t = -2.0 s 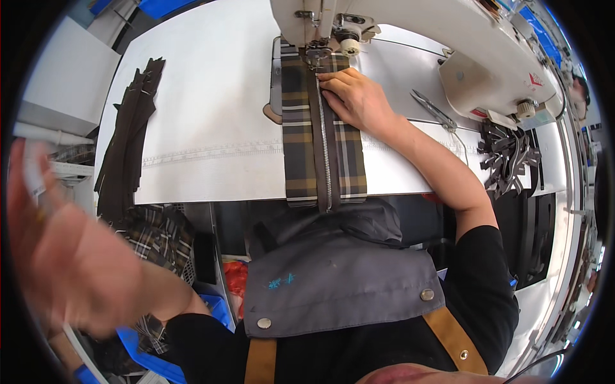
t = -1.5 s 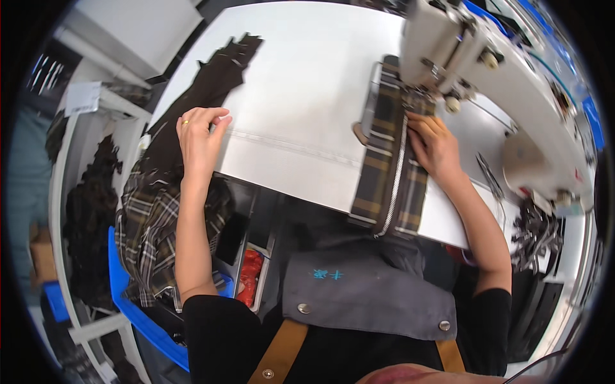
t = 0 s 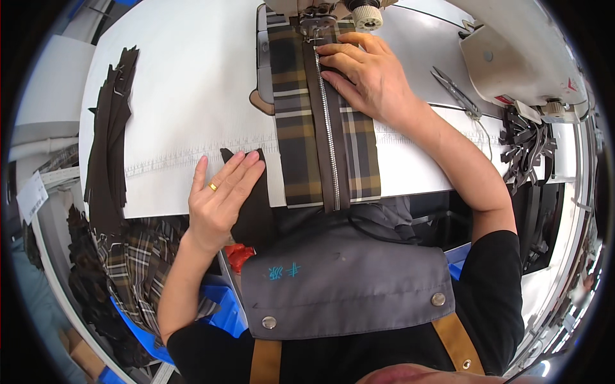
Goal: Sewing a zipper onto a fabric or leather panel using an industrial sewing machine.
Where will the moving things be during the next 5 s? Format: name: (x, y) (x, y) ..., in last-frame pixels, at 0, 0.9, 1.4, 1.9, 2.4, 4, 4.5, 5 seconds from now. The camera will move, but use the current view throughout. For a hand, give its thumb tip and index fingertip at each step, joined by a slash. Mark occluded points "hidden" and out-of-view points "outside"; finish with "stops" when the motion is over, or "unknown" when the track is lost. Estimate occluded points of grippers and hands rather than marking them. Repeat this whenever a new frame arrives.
plaid fabric panel: (322, 130) (340, 137) (341, 137) (343, 136) (343, 134) (339, 132) stops
dark brown fabric strip: (252, 202) (287, 138) (284, 134) (284, 133) (286, 131) (283, 132) (276, 131) (277, 131)
left hand: (242, 184)/(258, 158) (287, 81)/(313, 59) (286, 83)/(310, 59) (290, 85)/(309, 58) (292, 89)/(310, 59) (297, 84)/(312, 56) (298, 86)/(308, 56) (296, 86)/(306, 55)

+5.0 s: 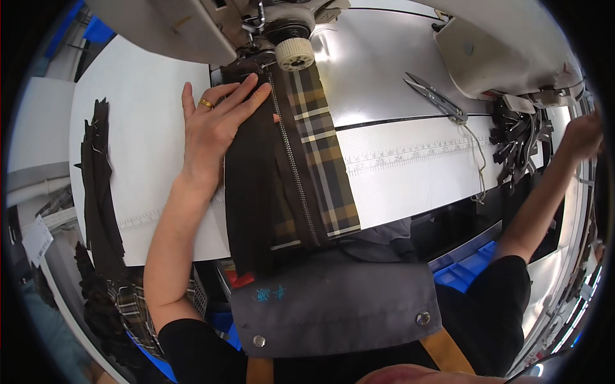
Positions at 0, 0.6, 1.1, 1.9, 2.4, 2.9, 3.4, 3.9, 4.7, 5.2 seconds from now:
plaid fabric panel: (309, 163) (312, 163) (311, 163) (313, 163) (312, 172) (317, 154) (325, 154) (326, 151) (325, 149) (327, 162)
brown zipper with metal teeth: (290, 158) (295, 158) (296, 159) (299, 159) (297, 168) (309, 172) (320, 180) (318, 177) (318, 177) (310, 181)
dark brown fabric strip: (250, 171) (256, 171) (257, 174) (258, 175) (257, 179) (268, 177) (267, 182) (270, 182) stops
left hand: (263, 119)/(266, 85) (250, 117)/(270, 83) (251, 116)/(272, 83) (256, 119)/(275, 90) (268, 141)/(275, 105) (284, 237)/(288, 211) (277, 234)/(286, 211) (302, 241)/(293, 216) (298, 240)/(297, 214) (271, 236)/(295, 214)

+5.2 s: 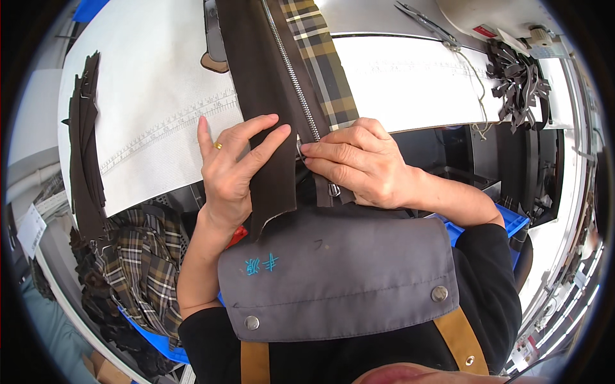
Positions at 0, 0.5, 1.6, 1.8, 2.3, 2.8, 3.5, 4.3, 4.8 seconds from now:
plaid fabric panel: (319, 72) (318, 76) (310, 78) (311, 77) (309, 75) (306, 61) (299, 37) (287, 39) (287, 56)
brown zipper with metal teeth: (301, 96) (295, 99) (291, 84) (291, 82) (292, 81) (288, 70) (280, 50) (271, 24) (269, 15)
dark brown fabric strip: (259, 94) (263, 98) (266, 93) (266, 90) (264, 89) (262, 79) (262, 69) (259, 34) (248, 24)
left hand: (258, 155)/(285, 126) (265, 155)/(287, 127) (260, 40)/(255, 17) (263, 48)/(256, 22) (263, 44)/(254, 18) (262, 51)/(262, 25) (271, 55)/(261, 16) (265, 48)/(259, 16) (263, 45)/(259, 15)
right hand: (330, 175)/(314, 159) (325, 180)/(310, 164) (325, 160)/(302, 139) (324, 162)/(302, 139) (323, 157)/(299, 132) (321, 141)/(296, 114) (307, 121)/(290, 96) (293, 63)/(277, 49) (291, 40)/(281, 27)

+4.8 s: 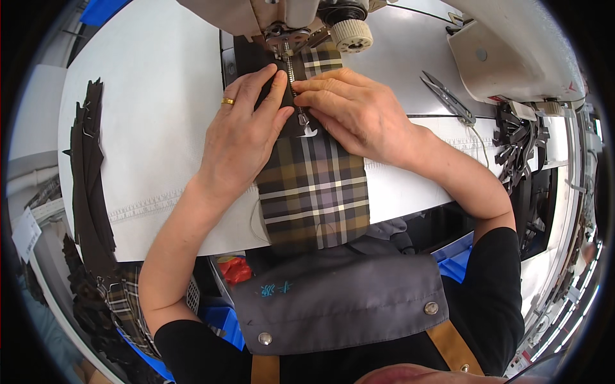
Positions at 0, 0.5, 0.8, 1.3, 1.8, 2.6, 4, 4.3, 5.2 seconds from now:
plaid fabric panel: (309, 130) (305, 137) (304, 135) (299, 125) (298, 122) (299, 123) (289, 118) (286, 112) (284, 105)
brown zipper with metal teeth: (291, 75) (290, 74) (290, 70) (289, 67) (291, 65) (286, 57) (288, 63) stops
dark brown fabric strip: (269, 84) (262, 69) (258, 61) (257, 70) (257, 62) (255, 61) (246, 60) (243, 62) (238, 62)
left hand: (283, 110)/(282, 77) (280, 113)/(286, 88) (279, 108)/(287, 86) (275, 89)/(281, 71) (274, 81)/(281, 66) (270, 84)/(277, 65) (270, 61)/(268, 54) (270, 60)/(269, 56) (264, 59)/(264, 56)
right hand: (315, 112)/(306, 97) (325, 113)/(305, 99) (321, 108)/(299, 92) (321, 96)/(300, 81) (315, 45)/(306, 49) (302, 89)/(297, 80) (308, 167)/(291, 131) (304, 153)/(284, 121) (302, 140)/(298, 123)

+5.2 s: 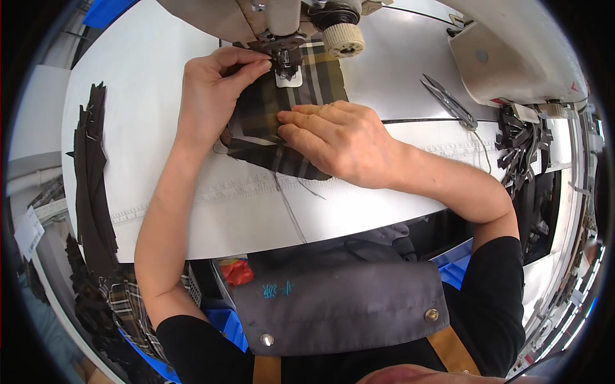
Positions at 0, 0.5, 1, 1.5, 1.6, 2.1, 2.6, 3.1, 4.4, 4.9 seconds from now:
plaid fabric panel: (283, 110) (285, 109) (287, 108) (283, 109) (280, 107) (282, 106) (283, 107) (283, 107) (294, 123) (295, 124)
dark brown fabric strip: (238, 67) (236, 70) (253, 54) (242, 72) (239, 68) (236, 67) (240, 71) (235, 68) (256, 57) (254, 56)
left hand: (263, 64)/(263, 61) (263, 68)/(264, 63) (269, 81)/(273, 73) (267, 72)/(268, 66) (264, 71)/(267, 65) (264, 70)/(267, 61) (268, 73)/(270, 64) (265, 69)/(267, 61) (270, 85)/(275, 76) (267, 85)/(275, 76)
right hand: (301, 145)/(298, 129) (302, 145)/(298, 129) (302, 142)/(296, 128) (299, 141)/(298, 128) (288, 142)/(290, 133) (297, 145)/(297, 131) (298, 144)/(298, 130) (297, 145)/(297, 131) (301, 72)/(304, 69) (319, 92)/(289, 79)

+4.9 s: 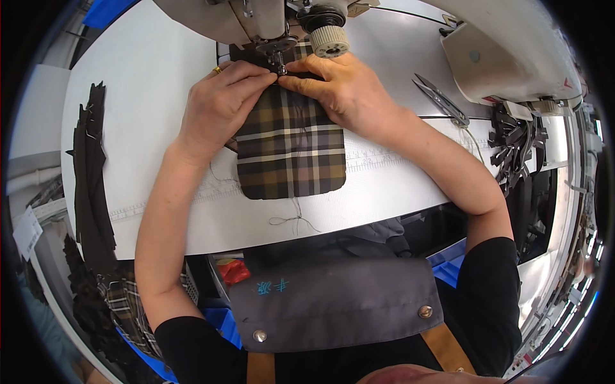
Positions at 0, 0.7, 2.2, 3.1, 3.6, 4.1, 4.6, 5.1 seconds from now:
plaid fabric panel: (289, 123) (287, 112) (282, 94) (175, 153) (251, 171) (299, 169) (247, 165) (246, 164)
brown zipper with metal teeth: (281, 67) (278, 58) hidden (161, 170) (251, 166) (317, 174) (262, 171) (259, 173)
dark brown fabric strip: (250, 58) (248, 53) hidden (178, 181) (276, 170) (347, 173) (297, 177) (288, 178)
left hand: (262, 85)/(270, 76) (253, 77)/(268, 67) (223, 10)/(218, 7) (142, 252)/(150, 238) (274, 246)/(295, 204) (272, 118)/(264, 96) (212, 49)/(211, 51) (213, 35)/(211, 24)
right hand: (312, 92)/(283, 79) (311, 81)/(282, 69) (346, 207)/(331, 184) (348, 96)/(357, 44) (328, 92)/(327, 59) (311, 112)/(308, 77) (300, 161)/(279, 120) (318, 165)/(282, 137)

